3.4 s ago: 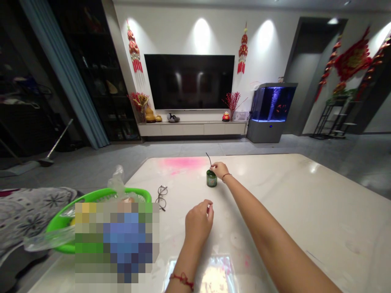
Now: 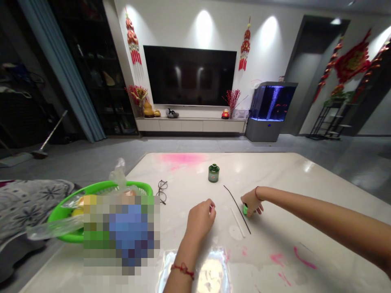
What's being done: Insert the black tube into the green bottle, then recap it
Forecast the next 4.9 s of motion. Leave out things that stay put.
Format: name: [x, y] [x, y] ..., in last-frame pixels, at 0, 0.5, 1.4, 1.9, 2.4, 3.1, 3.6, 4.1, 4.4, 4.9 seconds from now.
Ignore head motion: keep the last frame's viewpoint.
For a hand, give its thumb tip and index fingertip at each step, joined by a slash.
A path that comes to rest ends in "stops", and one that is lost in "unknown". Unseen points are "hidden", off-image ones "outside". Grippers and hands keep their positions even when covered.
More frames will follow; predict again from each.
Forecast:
thin black tube with white stick: [239, 208] [239, 208] [239, 208] [239, 208] [239, 208] [239, 208] [239, 208] [237, 206] [232, 201] [239, 201]
green glass bottle: [213, 173] [213, 173] [211, 185] [214, 198] [213, 196] [221, 202] [220, 207] [220, 204] [220, 202] [223, 198]
shiny green bottle cap: [247, 209] [214, 160] [213, 168] [216, 179] [215, 179] [225, 185] [227, 196] [223, 191] [222, 188] [222, 185]
left hand: [212, 209]/[215, 209] [212, 208]/[215, 208] [216, 201]/[198, 186] [224, 205]/[214, 195] [222, 203]/[213, 194] [230, 211]/[221, 198] [227, 216]/[219, 201] unknown
right hand: [249, 217]/[248, 209] [212, 162]/[213, 156] [210, 186]/[210, 173] [233, 177]/[220, 171] [252, 171]/[236, 172] [236, 189]/[231, 178] [234, 206]/[233, 198] [239, 214]/[234, 208] [231, 205]/[229, 201] [238, 197]/[244, 211]

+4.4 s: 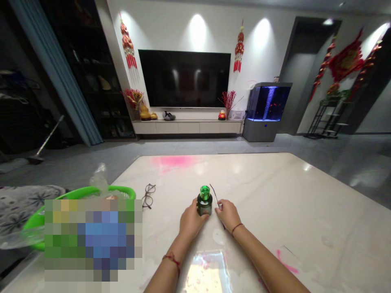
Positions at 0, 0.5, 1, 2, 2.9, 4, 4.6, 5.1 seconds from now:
thin black tube with white stick: [218, 204] [214, 190] stops
green glass bottle: [205, 206] [205, 203] [205, 203] [205, 203] [205, 203] [205, 206] [206, 221] [206, 217]
shiny green bottle cap: [205, 192] [205, 189] [205, 189] [205, 189] [205, 189] [205, 193] [207, 204] [207, 204]
left hand: [206, 216]/[201, 200] [204, 223]/[195, 224] [198, 201]/[184, 218] [202, 214]/[204, 203] [190, 195]/[199, 224] [194, 197]/[199, 197] [199, 227]/[202, 210] [213, 227]/[207, 212]
right hand: [218, 209]/[217, 205] [221, 201]/[227, 215] [223, 200]/[234, 216] [224, 211]/[221, 199] [229, 197]/[230, 220] [209, 209]/[209, 199] [212, 208]/[214, 205] [203, 211]/[207, 201]

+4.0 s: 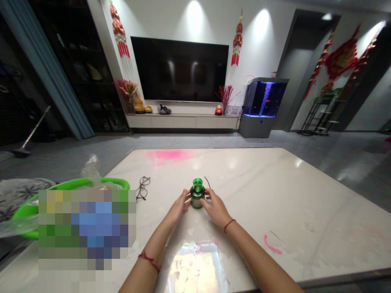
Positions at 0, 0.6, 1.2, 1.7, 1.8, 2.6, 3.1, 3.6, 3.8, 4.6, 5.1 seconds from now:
green glass bottle: [197, 198] [198, 211] [198, 208] [197, 203] [197, 201] [206, 207] [205, 208] [201, 206] [201, 205] [195, 201] [202, 205]
shiny green bottle cap: [197, 185] [199, 195] [199, 195] [200, 189] [201, 186] [213, 193] [212, 193] [209, 192] [209, 191] [200, 187] [211, 191]
left hand: [186, 188]/[192, 189] [191, 217]/[194, 201] [205, 216]/[199, 203] [205, 210]/[200, 197] [205, 208]/[198, 195] [208, 216]/[205, 199] [210, 216]/[206, 200] [207, 213]/[202, 198] [207, 212]/[201, 197] [203, 205]/[194, 194] [206, 212]/[200, 196]
right hand: [201, 200]/[202, 191] [203, 199]/[206, 196] [195, 201]/[199, 193] [196, 195]/[200, 188] [196, 193]/[200, 185] [206, 185]/[210, 189] [209, 188]/[209, 193] [204, 190]/[203, 184] [204, 191]/[204, 179] [205, 189]/[205, 179] [204, 185]/[209, 191]

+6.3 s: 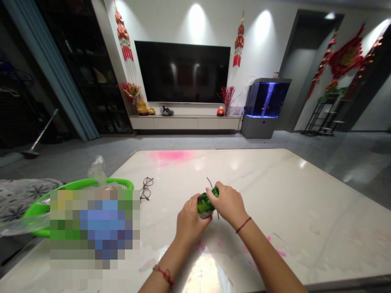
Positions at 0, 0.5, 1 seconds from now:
right hand: [208, 189]/[215, 194] [212, 194]/[211, 192] [213, 198]/[207, 181]

